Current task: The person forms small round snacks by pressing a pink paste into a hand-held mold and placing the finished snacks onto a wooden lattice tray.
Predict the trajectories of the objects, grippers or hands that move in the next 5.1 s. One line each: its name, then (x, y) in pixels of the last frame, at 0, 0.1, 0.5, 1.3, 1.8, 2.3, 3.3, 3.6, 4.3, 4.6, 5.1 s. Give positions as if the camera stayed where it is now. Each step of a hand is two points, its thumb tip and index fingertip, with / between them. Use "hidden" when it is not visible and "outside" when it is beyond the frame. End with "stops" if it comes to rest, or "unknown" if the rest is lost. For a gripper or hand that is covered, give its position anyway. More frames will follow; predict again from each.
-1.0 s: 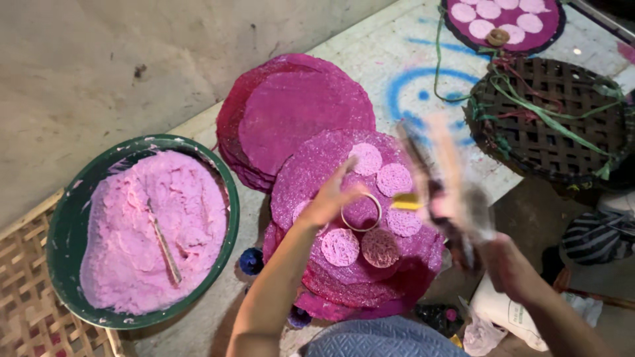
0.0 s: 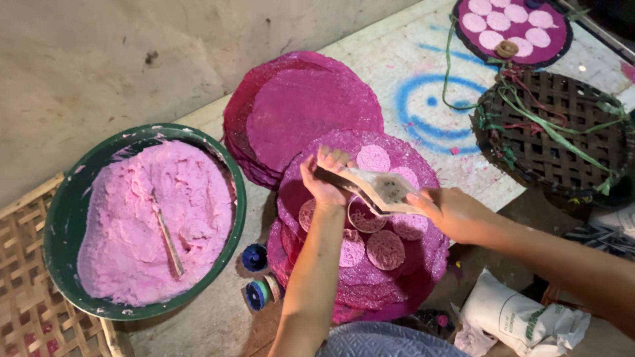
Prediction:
wooden hand press with brass barrel: (379, 189) (372, 187) (377, 196) (408, 190) (495, 195) (351, 322) (113, 300) (46, 272) outside outside (81, 288)
white ring mold: (367, 215) (367, 215) (367, 215) (367, 215) (359, 192) (339, 176) stops
narrow metal spatula: (167, 238) (167, 238) (167, 238) (167, 238) (167, 238) (167, 238) hidden hidden (173, 267) (176, 242) (165, 249)
left hand: (309, 156)/(322, 162) (300, 151)/(314, 157) (307, 160)/(323, 163) (364, 199)/(358, 170) (367, 216)/(352, 161) (347, 329)/(370, 292) (120, 324)/(142, 305) (90, 272)/(78, 268) (13, 281)/(8, 276) outside (111, 286)/(91, 265)
right hand: (412, 196)/(427, 214) (405, 196)/(412, 211) (411, 199)/(415, 218) (446, 212)/(427, 221) (522, 232)/(477, 228) (421, 321)/(411, 289) (136, 211)/(115, 192) (180, 207)/(180, 187) (182, 261)/(169, 257) (188, 251)/(190, 251) (113, 305)/(100, 293)

